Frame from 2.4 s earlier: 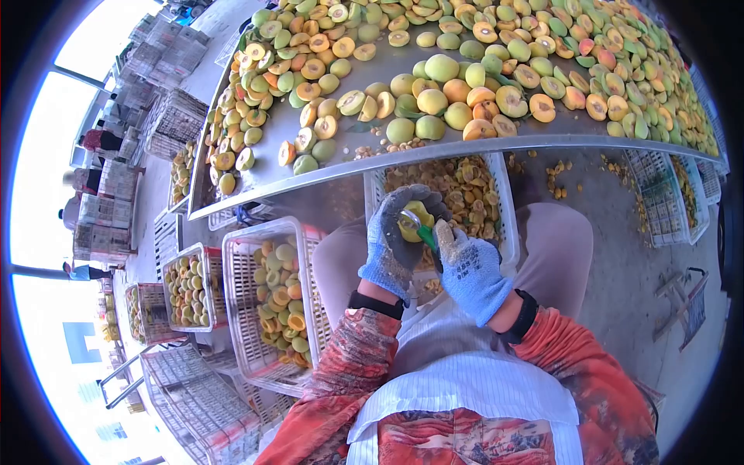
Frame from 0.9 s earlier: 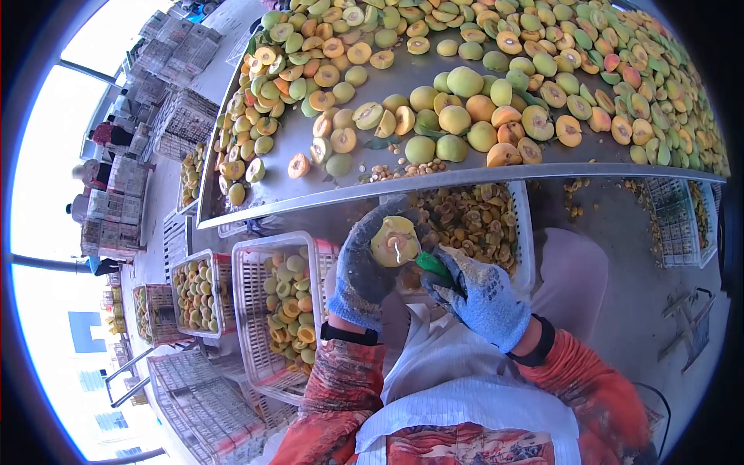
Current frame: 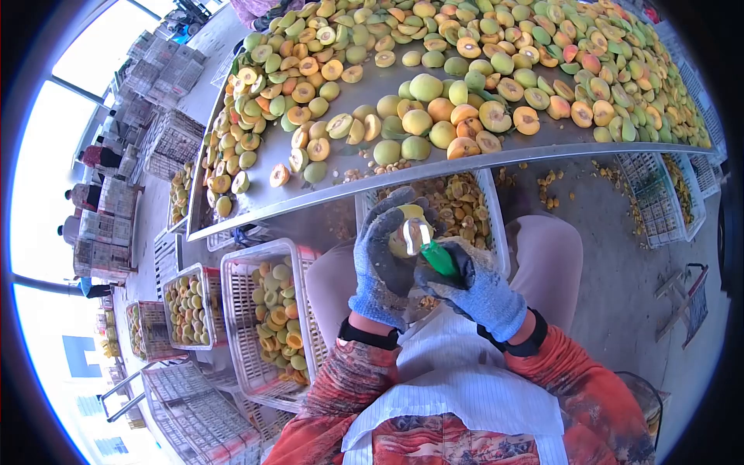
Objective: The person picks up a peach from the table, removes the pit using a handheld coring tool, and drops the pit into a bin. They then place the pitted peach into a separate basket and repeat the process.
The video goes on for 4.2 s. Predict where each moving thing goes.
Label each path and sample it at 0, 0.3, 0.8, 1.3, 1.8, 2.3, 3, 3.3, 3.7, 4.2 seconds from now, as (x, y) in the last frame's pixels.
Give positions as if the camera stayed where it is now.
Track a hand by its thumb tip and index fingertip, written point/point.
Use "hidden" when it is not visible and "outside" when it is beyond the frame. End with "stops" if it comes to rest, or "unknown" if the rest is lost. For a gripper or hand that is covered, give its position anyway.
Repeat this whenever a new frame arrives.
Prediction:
green-handled coring tool: (435, 255) (435, 248) (429, 268) (431, 261) (396, 285) (452, 277) (390, 301) (389, 312) (393, 330) (401, 355)
yellow-green peach half: (409, 230) (409, 234) (406, 243) (395, 230) (359, 257) (444, 260) (377, 310) (375, 326) (360, 294) hidden
left hand: (395, 216)/(405, 195) (385, 208)/(409, 197) (408, 238)/(404, 216) (394, 226)/(391, 213) (366, 253)/(359, 238) (439, 234)/(444, 221) (362, 292)/(371, 260) (367, 314)/(363, 278) (342, 276)/(356, 259) (343, 303)/(349, 288)
right hand: (423, 273)/(431, 247) (433, 269)/(448, 253) (427, 292)/(434, 282) (430, 283)/(429, 251) (396, 317)/(391, 295) (445, 309)/(444, 283) (388, 329)/(392, 304) (384, 335)/(388, 310) (372, 326)/(385, 293) (254, 416)/(152, 371)

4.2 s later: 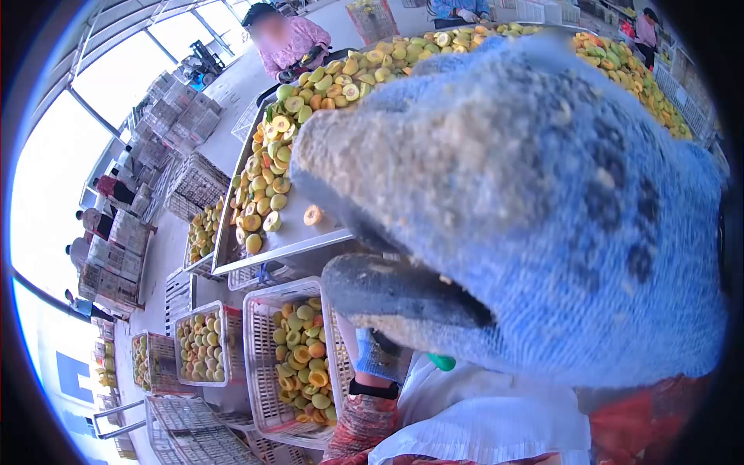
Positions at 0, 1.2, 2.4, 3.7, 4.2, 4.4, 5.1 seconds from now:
green-handled coring tool: (441, 360) (430, 290) (436, 284) (429, 278) (464, 235) (468, 246) (430, 270)
yellow-green peach half: hidden (399, 274) (418, 266) (420, 260) (411, 244) (417, 240) (419, 247)
left hand: (386, 315)/(390, 302) (386, 258)/(388, 243) (410, 244)/(416, 241) (411, 236)/(424, 238) (394, 226)/(410, 220) (408, 224)/(414, 214) (410, 227)/(419, 223)
right hand: (379, 314)/(306, 248) (432, 317)/(434, 272) (438, 305)/(438, 291) (431, 301)/(431, 285) (463, 254)/(465, 244) (473, 256)/(477, 237) (434, 283)/(433, 265)

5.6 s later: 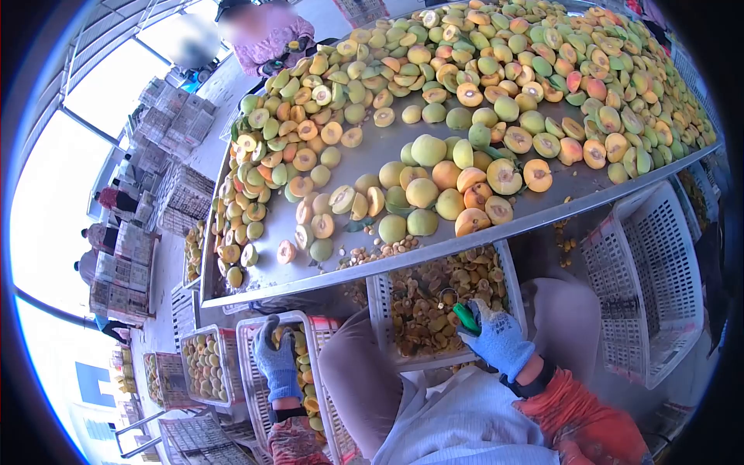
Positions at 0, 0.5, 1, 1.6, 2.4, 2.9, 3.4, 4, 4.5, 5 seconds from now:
green-handled coring tool: (463, 314) (465, 317) (408, 354) (400, 370) (413, 376) (447, 321) (440, 329) (411, 381) (458, 337) (476, 323)
green-skinned peach half: (393, 229) (386, 226) (382, 335) (380, 350) (402, 342) (384, 310) (400, 335) (399, 354) hidden hidden
green-skinned peach half: (422, 222) (422, 222) (422, 222) (422, 222) (422, 222) (422, 222) (422, 222) (422, 222) (422, 222) (406, 223)
left hand: (292, 332)/(278, 319) (386, 233)/(378, 213) (361, 317)/(385, 303) (358, 332)/(375, 316) (389, 322)/(398, 310) (378, 299)/(383, 277) (407, 332)/(407, 311) (377, 328)/(400, 321) (322, 298)/(314, 283) (419, 226)/(404, 202)
right hand: (458, 335)/(470, 308) (465, 336)/(474, 306) (409, 376)/(423, 344) (399, 386)/(400, 383) (412, 404)/(413, 378) (434, 342)/(432, 333) (435, 352)/(443, 331) (418, 396)/(422, 370) (449, 356)/(458, 335) (474, 341)/(482, 313)

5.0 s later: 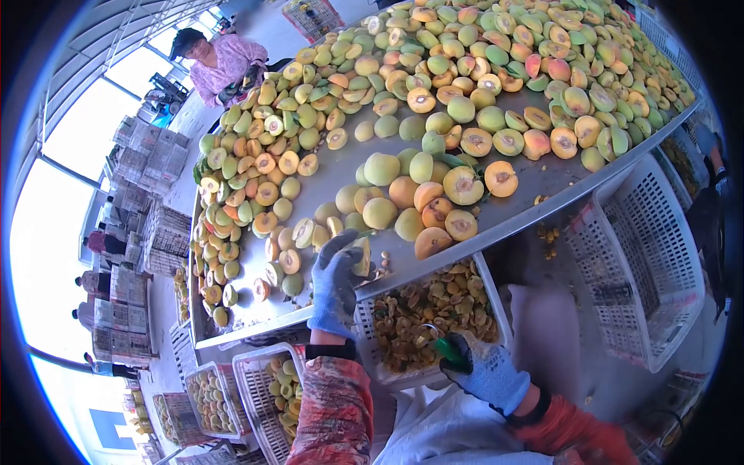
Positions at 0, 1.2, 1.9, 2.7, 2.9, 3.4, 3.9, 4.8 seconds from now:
green-handled coring tool: (445, 349) (392, 407) (387, 429) (397, 358) (404, 370) (386, 387) (427, 370) (441, 360)
green-skinned peach half: (360, 256) (372, 391) (377, 388) (377, 353) (382, 374) (365, 374) hidden hidden
orange peach half: (432, 243) (432, 243) (432, 243) (432, 243) (432, 243) (432, 243) (432, 243) (339, 307)
left hand: (372, 259)/(355, 235) (351, 377)/(366, 362) (363, 372)/(371, 359) (345, 343)/(373, 322) (365, 356)/(390, 344) (337, 361)/(362, 346) (269, 383)/(263, 376) (318, 305)/(335, 286)
right hand: (445, 367)/(451, 337) (407, 422)/(402, 394) (385, 459)/(384, 434) (396, 374)/(396, 355) (400, 388)/(406, 362) (404, 409)/(403, 384) (422, 387)/(437, 370) (433, 382)/(443, 351)

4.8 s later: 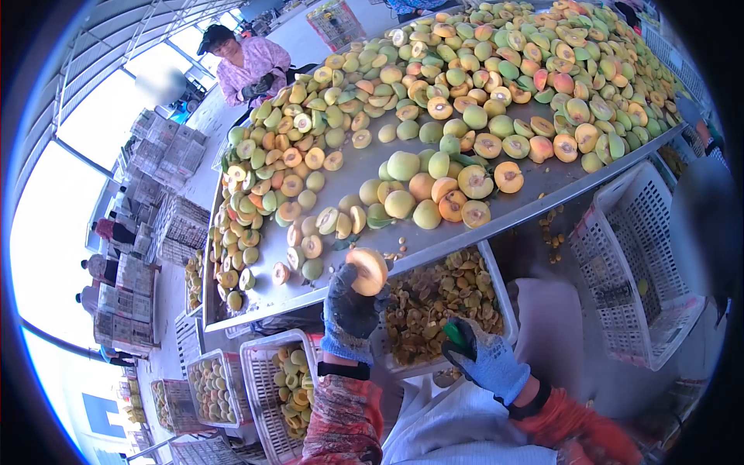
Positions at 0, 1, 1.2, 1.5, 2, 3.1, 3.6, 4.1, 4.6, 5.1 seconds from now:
green-handled coring tool: (453, 332) (380, 406) (384, 388) (396, 391) (386, 395) (436, 316) (434, 332) (426, 341) (380, 383) (373, 407)
orange peach half: (366, 271) (347, 399) (363, 380) (373, 372) (370, 371) hidden hidden hidden hidden hidden
yellow peach half: (343, 224) (343, 224) (343, 224) (343, 224) (343, 224) (343, 224) (344, 243) (287, 313) (346, 379) (342, 395)
left hand: (347, 269)/(362, 255) (344, 393)/(356, 367) (346, 365)/(360, 349) (351, 349)/(365, 340) (360, 346)/(381, 339) (333, 253)/(338, 241) (348, 245)/(323, 233) (277, 303)/(294, 287) (326, 359)/(361, 355) (336, 373)/(348, 361)
right hand: (446, 353)/(455, 325) (376, 422)/(387, 408) (382, 407)/(387, 394) (405, 402)/(405, 374) (382, 424)/(379, 405) (430, 335)/(443, 326) (428, 348)/(439, 348) (419, 361)/(426, 356) (391, 396)/(384, 369) (371, 423)/(377, 396)

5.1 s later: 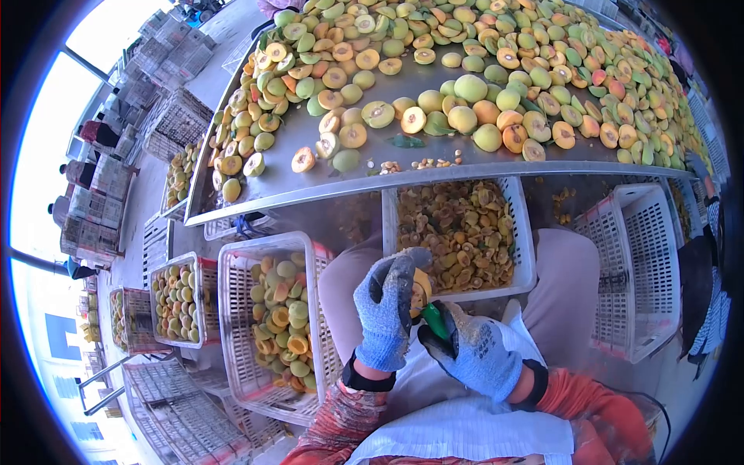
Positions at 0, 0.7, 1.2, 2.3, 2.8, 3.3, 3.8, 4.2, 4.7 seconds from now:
green-handled coring tool: (434, 319) (449, 297) (449, 291) (494, 256) (492, 248) (490, 246) (483, 255) (487, 259) (463, 247)
yellow peach half: (418, 292) (433, 260) (439, 255) (477, 237) (411, 239) hidden hidden hidden hidden
small green peach half: (345, 160) (345, 160) (345, 160) (345, 160) (345, 160) (345, 160) (353, 161) (354, 152) (412, 200)
left hand: (405, 265)/(415, 253) (416, 238)/(422, 232) (427, 229)/(436, 223) (478, 231)/(485, 211) (386, 227)/(404, 213) (301, 189)/(292, 183) (364, 166)/(344, 145) (364, 159)/(352, 146) (388, 171)/(415, 163)
right hand: (427, 341)/(439, 304) (445, 324)/(452, 293) (450, 318)/(454, 282) (486, 243)/(479, 240) (484, 266)/(478, 239) (483, 263)/(489, 241) (480, 269)/(482, 257) (484, 278)/(486, 251) (462, 272)/(472, 231)

